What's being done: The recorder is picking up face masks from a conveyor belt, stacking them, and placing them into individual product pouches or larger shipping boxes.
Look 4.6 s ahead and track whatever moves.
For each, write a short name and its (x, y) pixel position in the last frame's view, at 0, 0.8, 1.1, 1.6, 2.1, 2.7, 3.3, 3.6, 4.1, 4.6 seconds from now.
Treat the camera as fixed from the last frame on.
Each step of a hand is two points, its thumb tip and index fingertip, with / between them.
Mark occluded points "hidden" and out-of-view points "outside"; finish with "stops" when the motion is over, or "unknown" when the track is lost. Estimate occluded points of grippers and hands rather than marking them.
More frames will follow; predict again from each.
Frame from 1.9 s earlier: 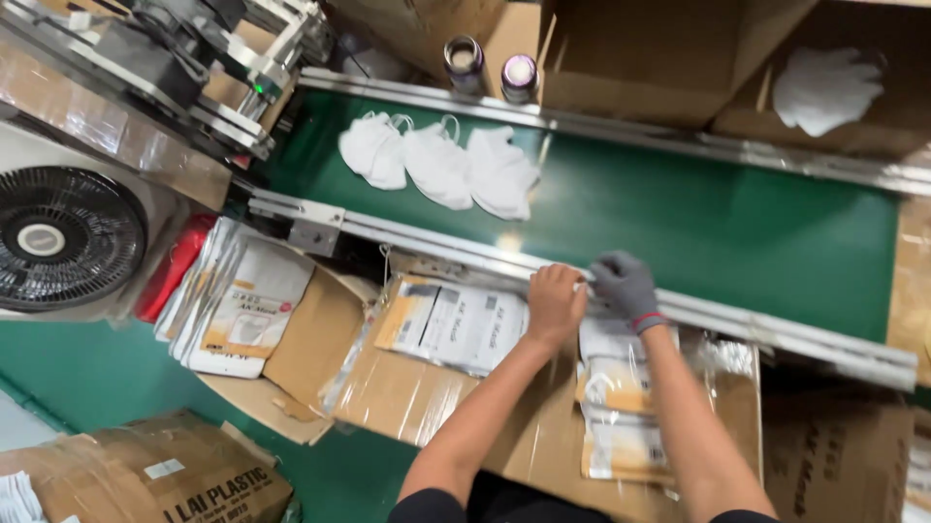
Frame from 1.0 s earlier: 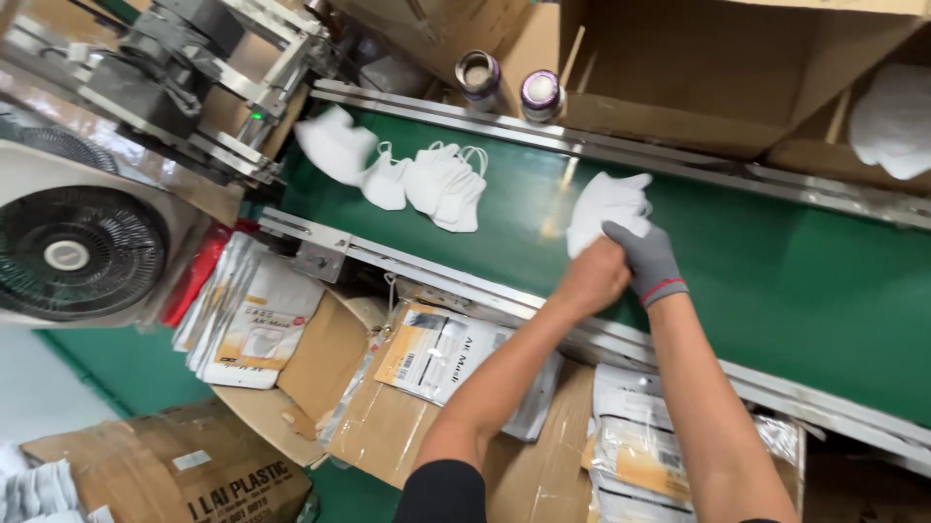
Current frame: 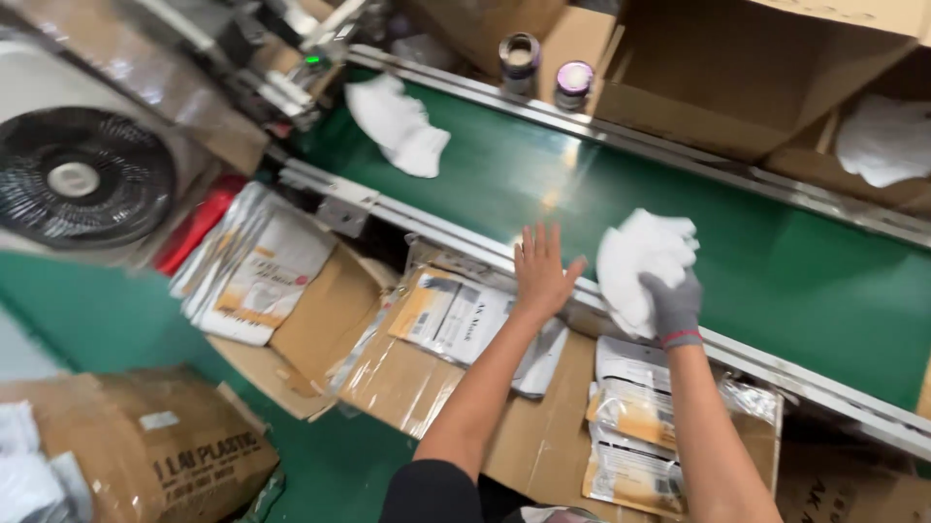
stack of white face masks: (643, 264) (644, 261) (657, 248) (576, 217) (563, 239) (581, 270) (546, 286) (599, 266) (562, 314) (572, 346)
AK Mask pouch: (463, 323) (463, 323) (463, 323) (463, 323) (463, 323) (478, 325) (478, 325) (481, 293) (477, 303) (549, 342)
left hand: (586, 264)/(554, 225) (581, 238)/(554, 233) (481, 171)/(467, 171) (561, 251)/(551, 206) (568, 256)/(546, 198) (490, 320)/(486, 321) (504, 315)/(502, 315) (494, 290)/(492, 280) (505, 306)/(506, 305) (537, 341)/(536, 324)
right hand: (643, 274)/(661, 254) (651, 274)/(667, 254) (662, 260)/(671, 243) (582, 240)/(584, 202) (570, 261)/(586, 220) (588, 276)/(597, 260) (560, 294)/(561, 282) (607, 271)/(613, 256) (564, 307)/(569, 291) (584, 342)/(582, 330)

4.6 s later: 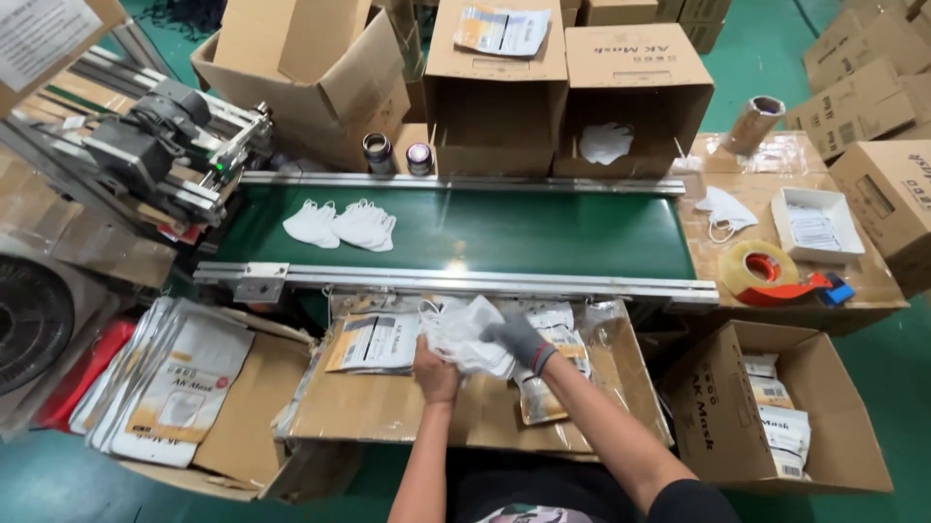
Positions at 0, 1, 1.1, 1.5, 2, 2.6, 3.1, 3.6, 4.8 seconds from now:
stack of white face masks: (365, 225) (365, 225) (365, 225) (365, 225) (365, 225) (365, 225) (365, 225) (451, 221) (441, 178)
AK Mask pouch: (458, 346) (464, 285) (472, 292) (463, 337) (467, 361) (552, 361) (556, 393) stops
left hand: (450, 349)/(443, 334) (489, 339)/(493, 349) (468, 332)/(465, 337) (423, 297)/(426, 303) (443, 309)/(441, 314) (433, 337)/(439, 338) (464, 306)/(461, 298) (472, 276)/(465, 279) (475, 246)/(471, 239)
right hand: (484, 334)/(480, 328) (493, 294)/(483, 275) (490, 296)/(483, 288) (481, 313)/(497, 297) (470, 345)/(469, 349) (570, 346)/(563, 340) (506, 296)/(512, 292) (454, 244)/(469, 235) (465, 215)/(466, 208)

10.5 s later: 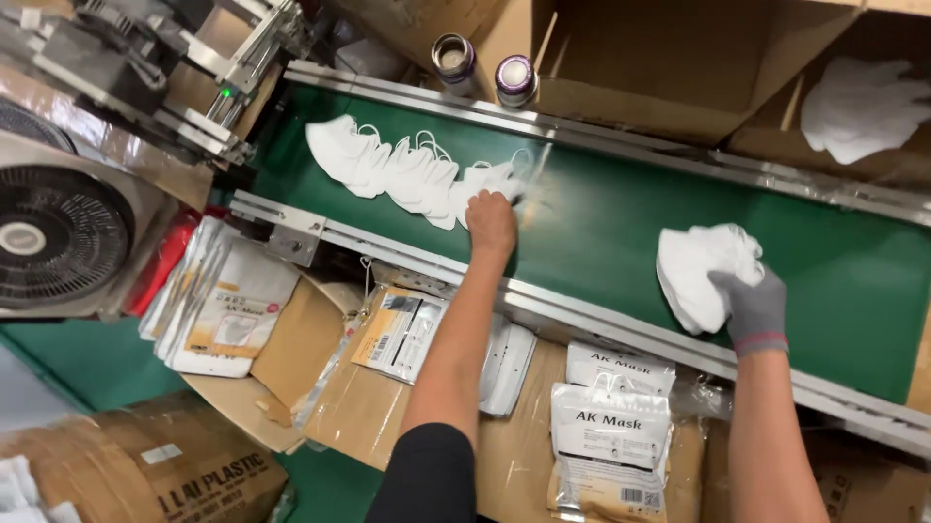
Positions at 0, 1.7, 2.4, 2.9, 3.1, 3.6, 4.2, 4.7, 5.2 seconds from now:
stack of white face masks: (706, 273) (556, 276) (454, 328) hidden hidden hidden hidden hidden hidden
AK Mask pouch: (422, 338) (426, 340) (410, 346) (400, 377) (473, 284) (502, 317) (445, 392) (429, 416) (542, 390)
left hand: (518, 211)/(505, 205) (440, 332)/(443, 333) (455, 346)/(458, 341) (474, 340)/(473, 334) (445, 336)/(430, 324) (435, 371)/(423, 349) (433, 348)/(436, 343) (425, 340)/(424, 339) (430, 329)/(425, 312)
right hand: (712, 270)/(722, 248) (557, 279)/(569, 265) (475, 333)/(472, 319) (481, 346)/(488, 325) (509, 329)/(499, 308) (510, 302)/(500, 284) (491, 333)/(498, 318) (477, 340)/(480, 336) (562, 398)/(578, 365)

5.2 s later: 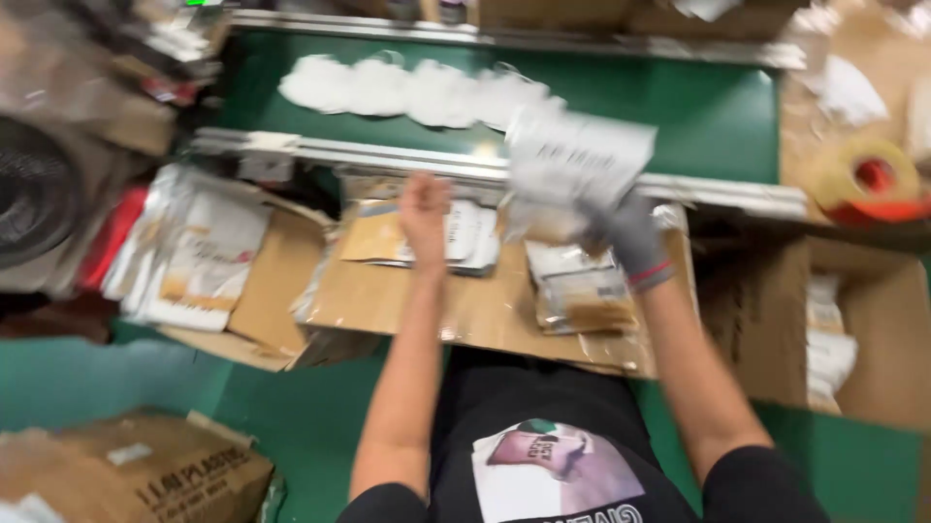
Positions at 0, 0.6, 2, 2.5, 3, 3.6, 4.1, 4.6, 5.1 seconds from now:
pile of filled AK Mask pouches: (585, 293) (554, 271) (795, 321) (773, 330) (838, 324) (826, 321) (813, 315) (805, 328) (860, 363)
open AK Mask cardboard box: (815, 323) (815, 323) (815, 323) (815, 323) (815, 323) (815, 323) (815, 323) (815, 323) (814, 298)
printed paper slip: hidden hidden outside outside outside outside outside outside (840, 242)
left hand: (443, 192)/(434, 181) (548, 305)/(515, 241) (807, 293)/(828, 280) (735, 305)/(755, 276) (830, 291)/(840, 272) (922, 197)/(921, 193) outside outside (818, 222)/(831, 199)
right hand: (582, 205)/(589, 180) (596, 232)/(596, 242) (796, 309)/(816, 303) (773, 354)/(803, 324) (768, 338)/(819, 311) (798, 338)/(844, 311) (778, 333)/(833, 306) (787, 352)/(827, 322) (879, 306)/(902, 298)

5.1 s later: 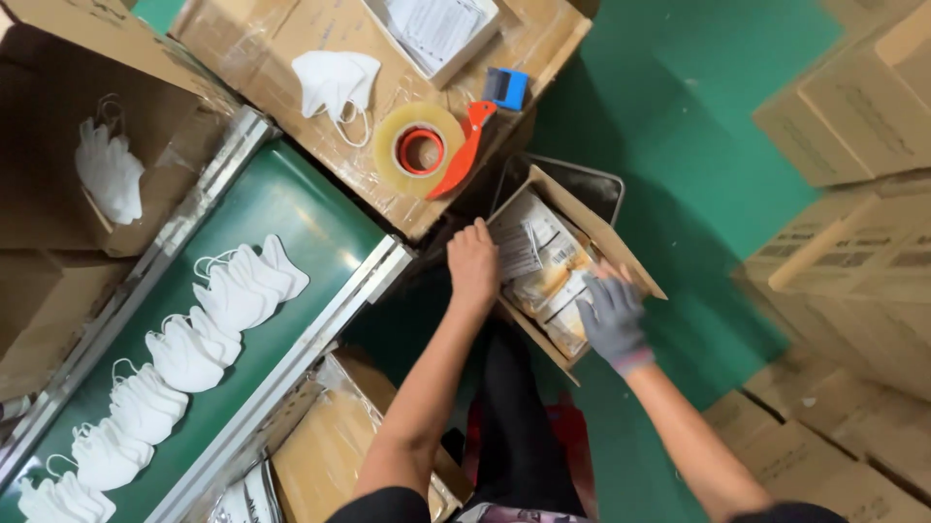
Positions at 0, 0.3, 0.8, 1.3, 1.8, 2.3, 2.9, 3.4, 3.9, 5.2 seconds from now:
stack of white face masks: (250, 283) (250, 283) (250, 283) (277, 300) (196, 361) (227, 362) (211, 443) (204, 468) (263, 461) hidden
AK Mask pouch: (244, 497) (244, 497) (244, 497) (244, 497) (244, 497) (244, 497) (244, 497) (244, 497) (288, 517) (235, 512)
open AK Mask cardboard box: (567, 273) (586, 291) (599, 306) (641, 311) stops
printed paper slip: (516, 250) (531, 266) hidden hidden hidden hidden hidden hidden hidden hidden
left hand: (490, 246)/(479, 220) (515, 250)/(515, 242) (563, 316)/(550, 293) (270, 372)/(245, 359) (231, 447)/(222, 438) (237, 376)/(233, 374) (222, 440)/(203, 429) (246, 450)/(209, 430) outside outside
right hand: (580, 293)/(589, 272) (557, 291)/(572, 259) (524, 262)/(521, 249) (276, 277)/(327, 238) (223, 341)/(236, 305) (254, 353)/(250, 306) (252, 419)/(229, 384) (245, 453)/(203, 422) (298, 447)/(299, 413) outside

